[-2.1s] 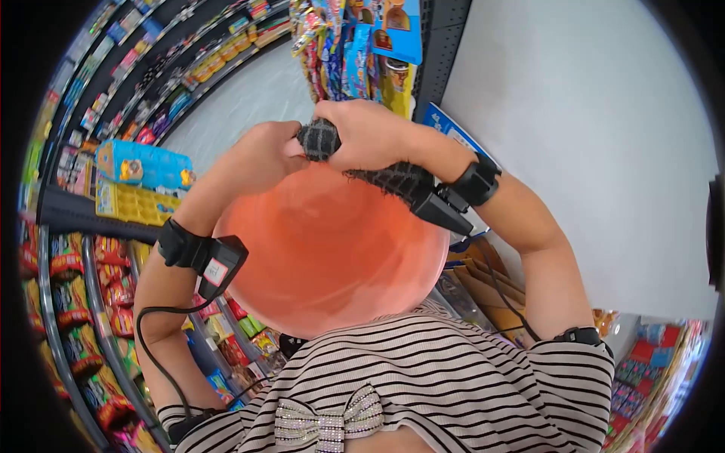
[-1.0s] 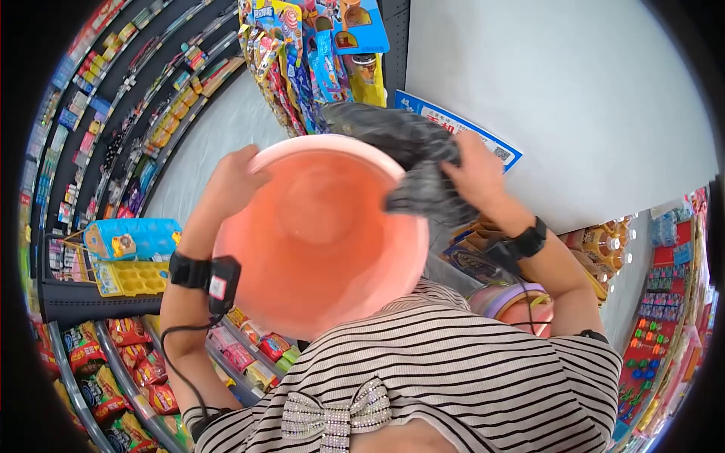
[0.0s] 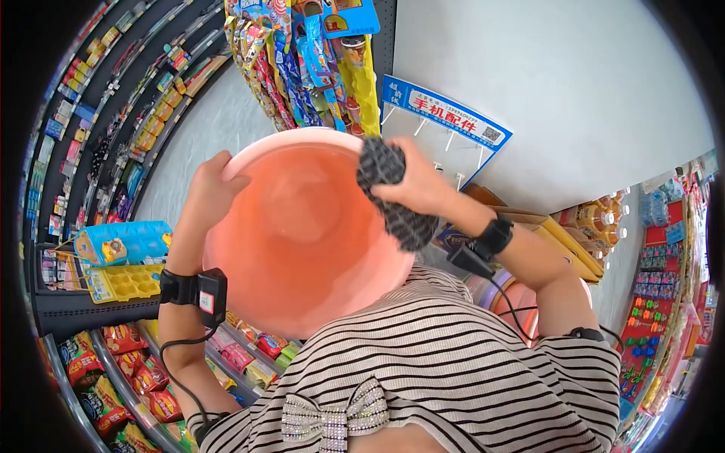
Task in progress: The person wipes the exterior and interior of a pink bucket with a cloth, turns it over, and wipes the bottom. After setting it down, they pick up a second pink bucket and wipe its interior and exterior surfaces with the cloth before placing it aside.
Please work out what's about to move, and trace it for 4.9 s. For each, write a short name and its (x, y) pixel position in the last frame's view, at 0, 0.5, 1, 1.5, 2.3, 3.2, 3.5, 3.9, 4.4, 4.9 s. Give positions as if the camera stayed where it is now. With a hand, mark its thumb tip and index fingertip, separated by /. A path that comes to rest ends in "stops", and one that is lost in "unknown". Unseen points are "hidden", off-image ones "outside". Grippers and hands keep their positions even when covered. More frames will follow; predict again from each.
pink plastic bucket: (308, 230) (333, 164) (344, 167) (370, 192) (324, 191) (354, 195) (380, 208) (399, 199) (423, 198) (420, 184)
dark gray checked cloth: (393, 190) (428, 117) (381, 123) (332, 119) (406, 151) (541, 110) (390, 179) (344, 224) (425, 177) (361, 235)
left hand: (245, 177)/(232, 176) (241, 177)/(233, 175) (290, 181)/(269, 157) (280, 189)/(277, 175) (251, 207)/(242, 199) (278, 199)/(274, 177) (307, 190)/(308, 164) (338, 180)/(345, 156) (371, 184)/(389, 155) (381, 147)/(383, 122)
right hand: (377, 192)/(388, 146) (422, 129)/(421, 76) (396, 149)/(382, 113) (354, 140)/(317, 98) (394, 142)/(409, 104) (565, 39)/(550, 30) (383, 123)/(372, 131) (338, 198)/(323, 197) (389, 196)/(397, 178) (350, 173)/(329, 184)

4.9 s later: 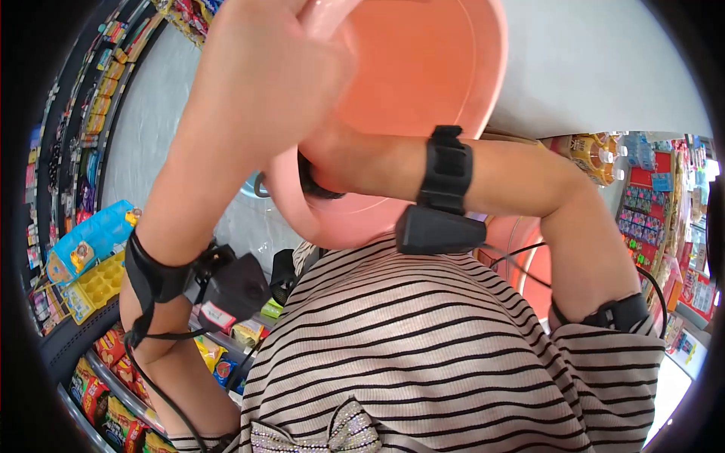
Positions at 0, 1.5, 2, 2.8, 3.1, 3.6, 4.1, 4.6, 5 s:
pink plastic bucket: (391, 108) (361, 120) (389, 113) (366, 115) (394, 105) (400, 112) (404, 92) (364, 98) (339, 112)
dark gray checked cloth: (315, 181) (394, 189) (378, 189) (375, 140) (310, 141) (393, 79) (303, 145) (396, 74) (310, 189)
left hand: (320, 54)/(324, 19) (281, 79)/(265, 43) (327, 158)/(306, 135) (275, 143)/(266, 83) (289, 144)/(288, 76) (282, 158)/(287, 92) (291, 123)/(296, 56) (254, 76)/(278, 7) (254, 56)/(276, 17)
right hand: (290, 101)/(266, 120) (418, 221)/(401, 203) (361, 183)/(346, 187) (382, 182)/(373, 169) (285, 130)/(278, 123) (365, 106)/(371, 99) (287, 106)/(277, 115) (389, 127)/(389, 113) (267, 177)/(258, 177)

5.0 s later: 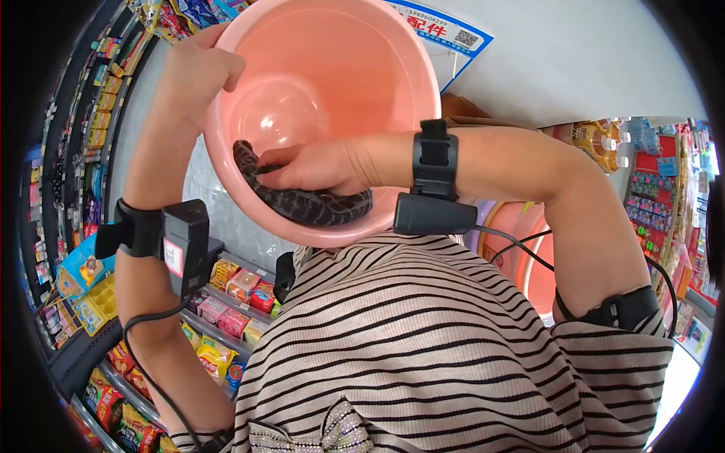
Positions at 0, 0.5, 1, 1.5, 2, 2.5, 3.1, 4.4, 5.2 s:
pink plastic bucket: (323, 119) (332, 123) (384, 120) (325, 122) (375, 101) (375, 103) (372, 96) (404, 100) (236, 148)
dark gray checked cloth: (300, 198) (378, 174) (379, 184) (362, 152) (312, 106) (321, 85) (276, 124) (345, 47) (300, 180)
left hand: (232, 73)/(252, 30) (254, 65)/(270, 29) (340, 165)/(309, 139) (252, 148)/(228, 88) (260, 167)/(235, 71) (265, 176)/(234, 86) (263, 155)/(242, 70) (282, 154)/(267, 53) (168, 200)/(146, 168)
right hand: (256, 190)/(250, 190) (401, 205)/(390, 194) (368, 186)/(354, 180) (375, 183)/(370, 173) (288, 70)/(297, 70) (318, 61)/(314, 39) (294, 105)/(284, 113) (313, 39)/(303, 23) (303, 164)/(295, 169)

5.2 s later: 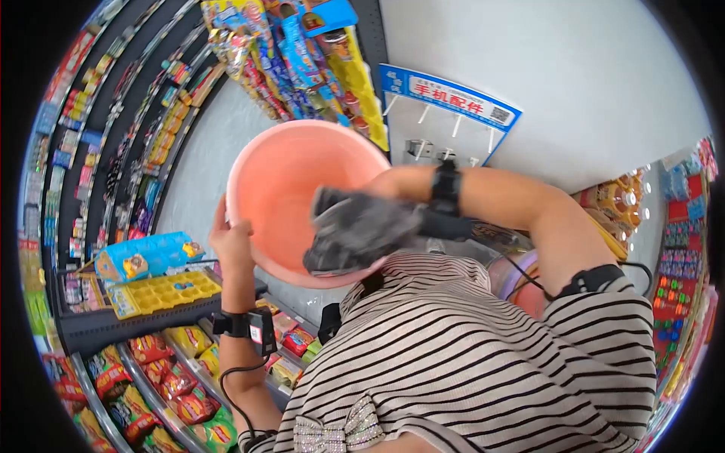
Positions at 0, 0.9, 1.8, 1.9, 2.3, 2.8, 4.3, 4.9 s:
pink plastic bucket: (306, 198) (265, 213) (283, 187) (274, 191) (255, 178) (242, 191) (244, 184) (252, 178)
dark gray checked cloth: (357, 230) (356, 193) (317, 167) (323, 155) (278, 195) (276, 180) (267, 164) (270, 165)
left hand: (243, 225)/(227, 195) (237, 273)/(219, 258) (229, 206)/(250, 184) (224, 210)/(247, 185) (203, 207)/(227, 180) (219, 185)/(245, 163) (190, 169)/(215, 148) (208, 164)/(229, 158)
right hand: (361, 218)/(354, 221) (311, 171)/(312, 153) (311, 167)/(318, 172) (313, 120)/(306, 132) (315, 235)/(299, 204) (286, 223)/(283, 198) (285, 204)/(280, 176) (268, 194)/(271, 170)

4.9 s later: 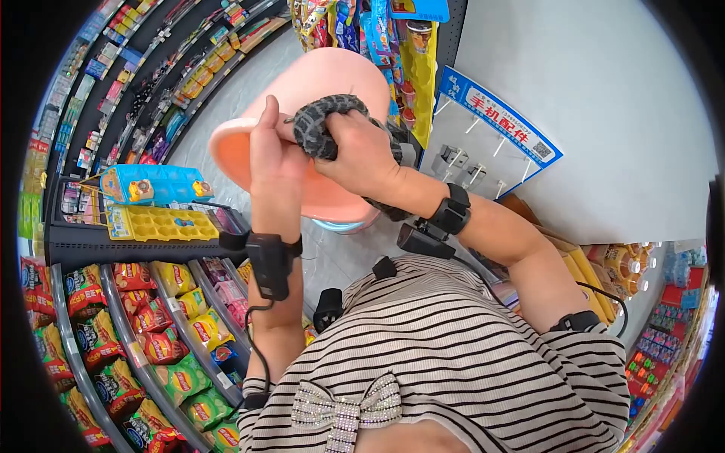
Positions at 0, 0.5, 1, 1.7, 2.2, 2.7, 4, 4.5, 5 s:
pink plastic bucket: (306, 134) (279, 141) (293, 137) (312, 134) (331, 135) (322, 133) (353, 138) (331, 151) (303, 107)
dark gray checked cloth: (331, 127) (363, 149) (336, 138) (398, 159) (355, 177) (367, 168) (362, 124) (372, 80) (373, 69)
left hand: (262, 107)/(287, 107) (213, 98)/(240, 92) (242, 80)/(261, 88) (273, 140)/(276, 125) (312, 130)/(318, 125) (318, 175)/(331, 144) (322, 177)/(318, 142) (314, 203)/(313, 157) (259, 178)/(251, 129)
right hand: (319, 155)/(330, 132) (335, 171)/(345, 141) (323, 176)/(342, 149) (374, 135)/(378, 133) (339, 199)/(355, 173) (356, 181)/(366, 166) (337, 166)/(325, 149) (358, 88)/(361, 75) (347, 101)/(349, 77)

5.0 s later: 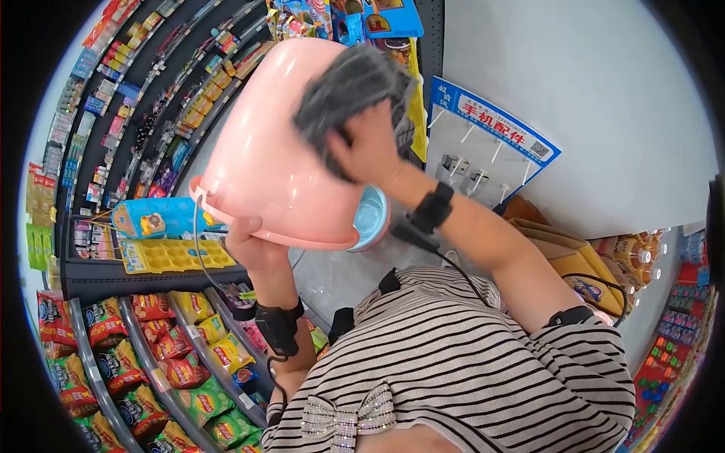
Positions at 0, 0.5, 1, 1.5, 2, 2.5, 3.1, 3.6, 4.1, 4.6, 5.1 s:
pink plastic bucket: (289, 147) (289, 112) (229, 141) (246, 183) (238, 173) (290, 203) (298, 185) (314, 187) (287, 180) (299, 176) (290, 182)
dark gray checked cloth: (351, 100) (369, 179) (327, 143) (247, 115) (329, 118) (320, 135) (331, 123) (319, 210) (320, 165) (313, 205) (387, 160)
left hand: (255, 220)/(244, 172) (279, 209)/(260, 149) (306, 223)/(295, 182) (283, 269)/(278, 233) (286, 239)/(283, 214) (331, 283)/(342, 246) (333, 267)/(342, 248) (320, 255)/(322, 236) (334, 268)/(319, 251) (237, 205)/(264, 177) (230, 249)/(228, 222)
right hand: (330, 135)/(330, 110) (371, 126)/(346, 131) (301, 176)/(295, 164) (208, 136)/(228, 120) (310, 139)/(326, 143) (269, 122)/(275, 132) (299, 105)/(295, 123) (280, 202)/(294, 193) (287, 169)/(300, 157) (295, 240)/(300, 217) (378, 118)/(385, 120)

